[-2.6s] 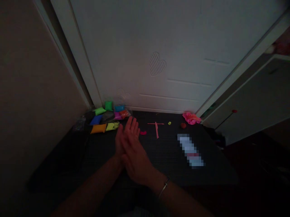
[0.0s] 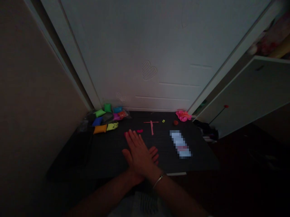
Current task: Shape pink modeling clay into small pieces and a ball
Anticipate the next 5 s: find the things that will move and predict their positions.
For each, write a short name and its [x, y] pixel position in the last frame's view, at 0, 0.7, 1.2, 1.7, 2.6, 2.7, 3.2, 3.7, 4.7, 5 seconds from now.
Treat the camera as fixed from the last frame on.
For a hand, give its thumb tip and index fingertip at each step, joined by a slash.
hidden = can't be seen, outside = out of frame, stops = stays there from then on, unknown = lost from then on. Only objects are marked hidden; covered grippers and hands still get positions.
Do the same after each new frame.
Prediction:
pink modeling clay ball: hidden hidden hidden [139, 151] [145, 144] [145, 144] [144, 145] hidden hidden hidden
right hand: [127, 152]/[127, 136] [127, 159]/[127, 142] [128, 151]/[129, 135] [138, 156]/[136, 143] [144, 147]/[144, 138] [143, 148]/[143, 140] [143, 148]/[142, 141] [140, 149]/[136, 146] [131, 141]/[134, 131] [135, 136]/[137, 130]

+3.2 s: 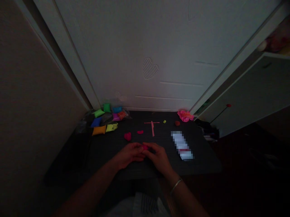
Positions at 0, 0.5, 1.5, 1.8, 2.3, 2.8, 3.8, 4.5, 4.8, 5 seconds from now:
left hand: [144, 148]/[144, 148] [134, 141]/[134, 139] [129, 140]/[131, 138] [129, 140]/[131, 138] [128, 139]/[130, 137] [129, 140]/[130, 137] [139, 142]/[141, 140] [143, 149]/[143, 142] stops
right hand: [144, 151]/[142, 144] [140, 151]/[136, 148] [131, 143]/[134, 132] [135, 138]/[137, 131] [133, 140]/[135, 128] [132, 140]/[136, 129] [140, 147]/[143, 130] [139, 157]/[137, 144] stops

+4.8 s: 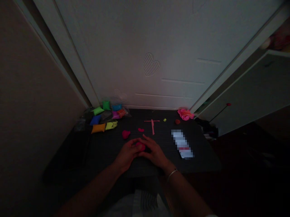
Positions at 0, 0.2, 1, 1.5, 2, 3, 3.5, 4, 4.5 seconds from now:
pink modeling clay ball: [141, 147] [142, 148] [142, 151] [143, 147] [142, 142] [142, 138] stops
left hand: [143, 146]/[141, 140] [143, 147]/[142, 141] [146, 152]/[146, 142] [147, 148]/[147, 139] [144, 142]/[145, 136] [142, 141]/[142, 135] [143, 144]/[143, 134] [142, 143]/[141, 136] [143, 141]/[140, 134]
right hand: [140, 155]/[138, 140] [139, 156]/[138, 141] [139, 160]/[135, 147] [138, 155]/[135, 144] [139, 149]/[137, 137] [142, 144]/[141, 135] [143, 143]/[141, 135] [143, 143]/[141, 135] [142, 144]/[141, 133]

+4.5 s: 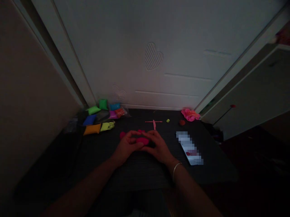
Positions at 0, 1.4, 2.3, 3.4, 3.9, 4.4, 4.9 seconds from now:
pink modeling clay ball: [143, 141] [145, 147] [145, 149] [142, 140] stops
left hand: [144, 143]/[140, 136] [146, 146]/[145, 136] [148, 148]/[148, 136] [144, 144]/[143, 137] [144, 145]/[142, 138] [141, 143]/[143, 137] [143, 146]/[144, 136]
right hand: [143, 148]/[142, 134] [139, 152]/[136, 141] [138, 153]/[135, 145] [143, 145]/[143, 137] [142, 146]/[141, 137] [143, 146]/[143, 137] [143, 147]/[141, 137]

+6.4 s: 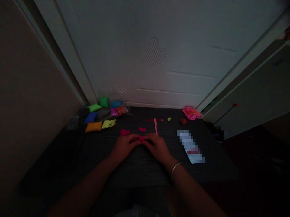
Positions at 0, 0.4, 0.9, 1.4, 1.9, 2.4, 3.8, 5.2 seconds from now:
left hand: [141, 143]/[142, 141] [141, 141]/[141, 139] [143, 142]/[143, 142] [144, 143]/[143, 144] [145, 144]/[145, 143] [143, 140]/[144, 140] [142, 139]/[143, 134] [144, 141]/[144, 138]
right hand: [142, 143]/[140, 140] [140, 150]/[139, 132] [140, 151]/[138, 136] [138, 155]/[136, 137] [138, 154]/[136, 137] [139, 150]/[138, 135] [142, 147]/[140, 133] [139, 151]/[138, 138]

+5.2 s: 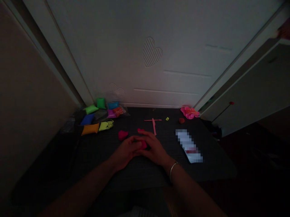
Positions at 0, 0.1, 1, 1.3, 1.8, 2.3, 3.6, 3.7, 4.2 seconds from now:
left hand: [143, 143]/[142, 140] [143, 144]/[143, 140] [142, 142]/[142, 136] [141, 143]/[139, 138] [142, 145]/[140, 134] [144, 148]/[140, 135] [142, 143]/[140, 137] [141, 143]/[140, 137] [144, 146]/[144, 139]
right hand: [138, 153]/[136, 139] [137, 152]/[136, 140] [138, 150]/[137, 139] [142, 145]/[139, 139] [142, 146]/[139, 139] [142, 147]/[138, 139] [140, 149]/[138, 136] [140, 149]/[137, 139] [138, 153]/[136, 139]

